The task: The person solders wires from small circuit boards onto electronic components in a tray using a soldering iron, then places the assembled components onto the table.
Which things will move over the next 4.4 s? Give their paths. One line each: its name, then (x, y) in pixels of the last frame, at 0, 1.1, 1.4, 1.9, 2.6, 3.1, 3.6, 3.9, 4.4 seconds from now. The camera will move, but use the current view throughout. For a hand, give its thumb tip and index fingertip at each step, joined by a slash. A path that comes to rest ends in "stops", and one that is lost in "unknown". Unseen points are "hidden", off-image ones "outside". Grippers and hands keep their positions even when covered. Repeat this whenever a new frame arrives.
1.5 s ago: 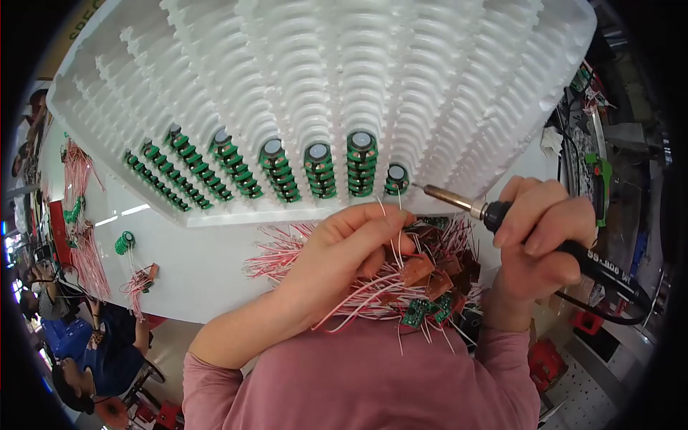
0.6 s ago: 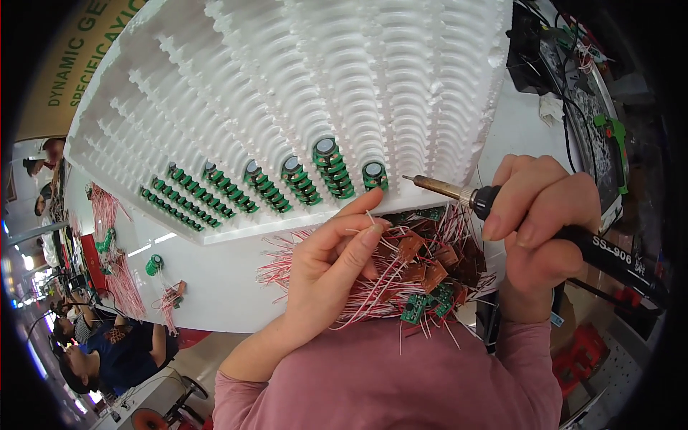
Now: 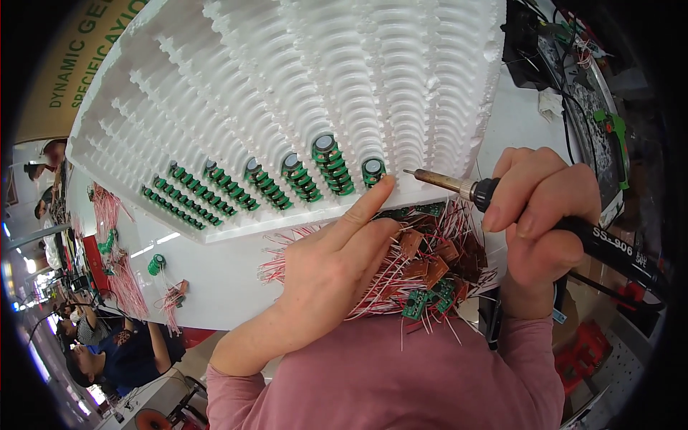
black soldering iron: (527, 209) (527, 207) (537, 207) (542, 212) (541, 211) (504, 213) (524, 268) outside outside
small circuit board with red and white wires: (411, 243) (396, 241) (396, 241) (396, 240) (391, 234) (391, 236) (397, 281) outside outside
left hand: (382, 239)/(385, 228) (351, 241)/(357, 230) (355, 245)/(363, 231) (364, 239)/(370, 223) (356, 234)/(358, 216) (372, 250)/(379, 242) (341, 288)/(347, 277) (342, 408)/(346, 400) outside/(346, 429)
right hand: (583, 272)/(531, 215) (585, 267)/(534, 215) (590, 268)/(539, 218) (598, 268)/(542, 216) (598, 262)/(542, 215) (563, 305)/(516, 220) (560, 394)/(543, 299) outside outside

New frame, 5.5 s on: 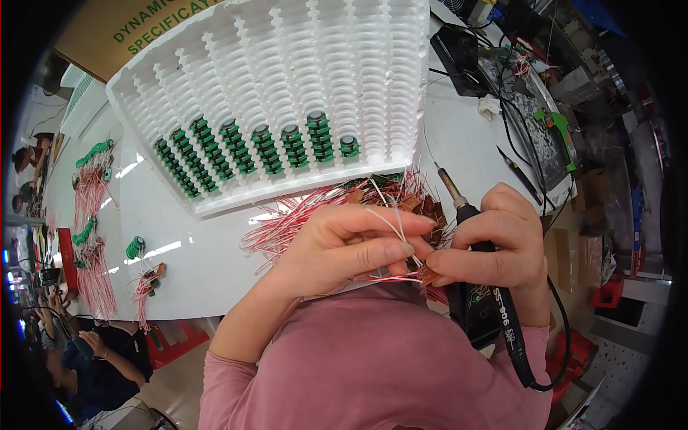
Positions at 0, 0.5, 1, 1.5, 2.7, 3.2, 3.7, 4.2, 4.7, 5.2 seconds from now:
black soldering iron: (483, 249) (500, 197) (374, 74) (372, 78) (371, 79) (365, 81) (356, 83) (351, 85) stops
small circuit board with red and white wires: (428, 272) (381, 219) (354, 148) (357, 134) (359, 135) (357, 137) (352, 138) (349, 140) (347, 141) hidden
left hand: (398, 245)/(419, 229) (361, 195)/(372, 185) (328, 133)/(342, 138) (332, 122)/(345, 128) (332, 121)/(345, 128) (331, 123)/(344, 129) (326, 125)/(341, 131) stops
right hand: (450, 267)/(439, 260) (471, 244)/(483, 199) (383, 78)/(388, 73) (383, 80)/(383, 78) (372, 85)/(378, 82) (361, 90)/(371, 82) (356, 75)/(365, 77) (347, 93)/(359, 77) (346, 95)/(359, 81) (347, 79)/(359, 80)

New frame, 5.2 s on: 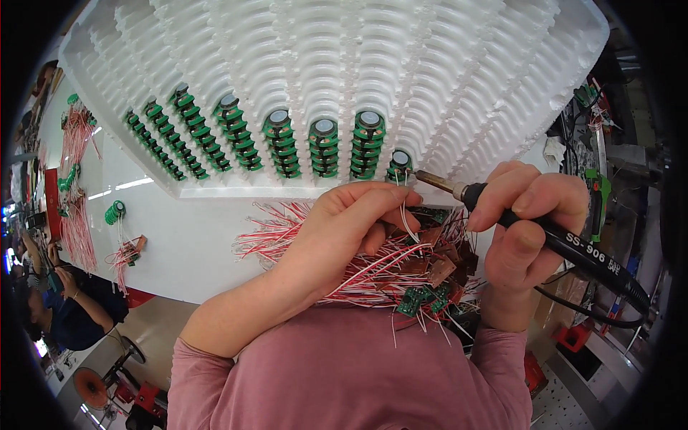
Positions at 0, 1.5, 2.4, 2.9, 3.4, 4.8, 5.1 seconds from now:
black soldering iron: (512, 213) (508, 213) (512, 217) (551, 238) (610, 252) (532, 204) (518, 206)
small circuit board with red and white wires: hidden (429, 237) (429, 236) (440, 244) (457, 228) (437, 232) (436, 229)
right hand: (541, 241)/(528, 191) (536, 242)/(525, 188) (523, 256)/(533, 197) (562, 296)/(570, 232) (606, 308)/(623, 253) (564, 239)/(537, 193) (525, 245)/(520, 192)

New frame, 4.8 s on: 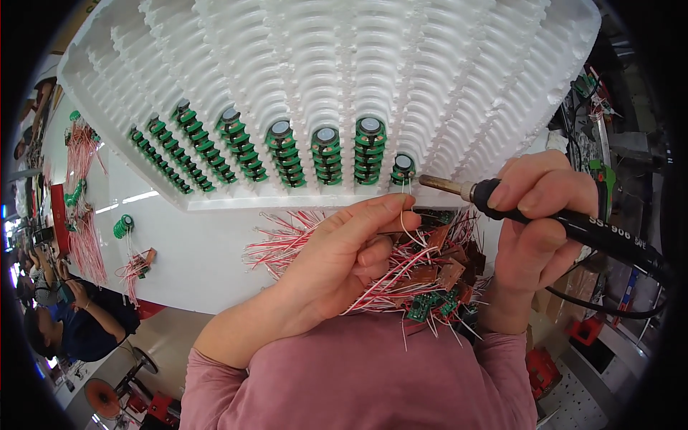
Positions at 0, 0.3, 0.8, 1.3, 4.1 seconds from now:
black soldering iron: (527, 207) (513, 210) (497, 208) (502, 215) (517, 235)
small circuit board with red and white wires: (437, 236) (435, 235) (422, 234) (429, 233) (433, 253)
right hand: (559, 242)/(533, 195) (520, 250)/(515, 195) (498, 240)/(498, 194) (494, 247)/(488, 209) (503, 257)/(513, 216)

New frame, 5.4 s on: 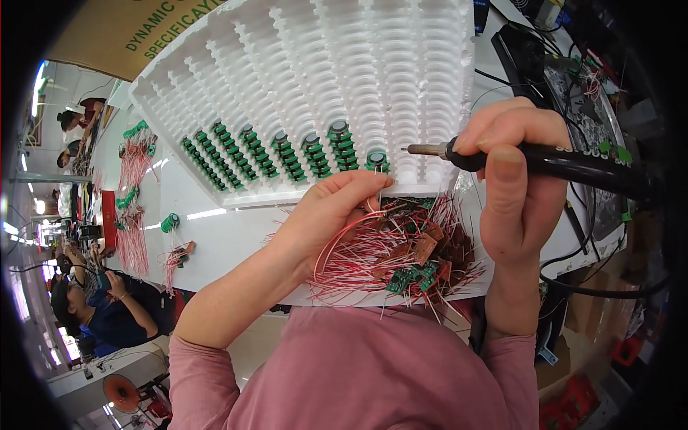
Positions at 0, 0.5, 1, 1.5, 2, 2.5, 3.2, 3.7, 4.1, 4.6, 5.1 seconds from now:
black soldering iron: (511, 157) (497, 141) (506, 141) (536, 151) (556, 302) (543, 331) (492, 356) (444, 382) (437, 376) (410, 384) (394, 364)
small circuit board with red and white wires: (391, 210) (180, 275) (159, 268) (162, 256) (164, 246) stops
round green speaker component: (376, 158) (191, 245) (156, 221) (166, 216) stops
small circuit board with red and white wires: hidden hidden hidden hidden (347, 228) (384, 258) (399, 242) (316, 286) (366, 328) (346, 338) (334, 338)
left hand: (378, 178)/(386, 187) (137, 289)/(144, 294) (129, 252)/(137, 251) (151, 232)/(141, 232) (331, 233)/(330, 226) (341, 262)/(343, 239) (390, 248)/(382, 232) (271, 275)/(303, 281) (332, 333)/(350, 314) (314, 313)/(314, 303) (313, 324)/(342, 315)
right hand: (506, 150)/(493, 132) (517, 133)/(490, 125) (528, 131)/(506, 128) (573, 142)/(544, 119) (579, 362)/(583, 295) (572, 402)/(576, 322) outside/(529, 346) (386, 394)/(432, 345) (355, 359)/(405, 318) (363, 355)/(366, 351) (386, 348)/(347, 352)

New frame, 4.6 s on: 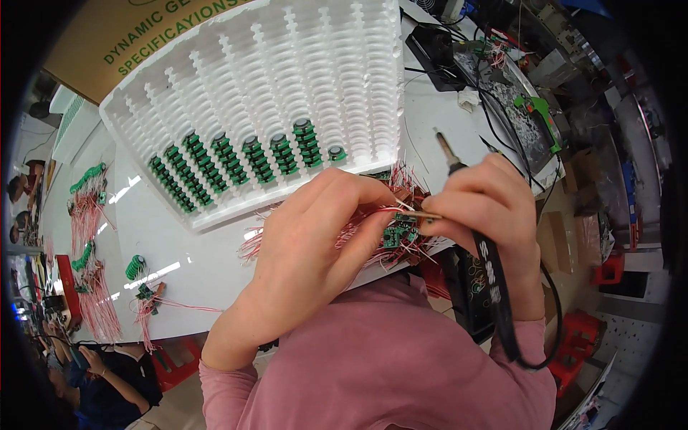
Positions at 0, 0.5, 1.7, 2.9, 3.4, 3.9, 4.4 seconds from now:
black soldering iron: (476, 215) (454, 231) (433, 220) (392, 109) (400, 106) (398, 108) (386, 106)
small circuit board with red and white wires: (419, 215) (400, 242) (379, 281) (349, 203) (351, 190) (350, 201) (354, 187)
left hand: (384, 216)/(387, 200) (387, 226)/(396, 226) (373, 240)/(381, 227) (327, 166)/(335, 166) (329, 171)/(334, 165) (330, 166)/(336, 166) (330, 158)/(343, 164)
right hand: (433, 229)/(441, 202) (438, 236)/(420, 236) (388, 233)/(392, 211) (416, 116)/(406, 115) (425, 107)/(414, 114) (424, 107)/(412, 112) (410, 105)/(400, 114)

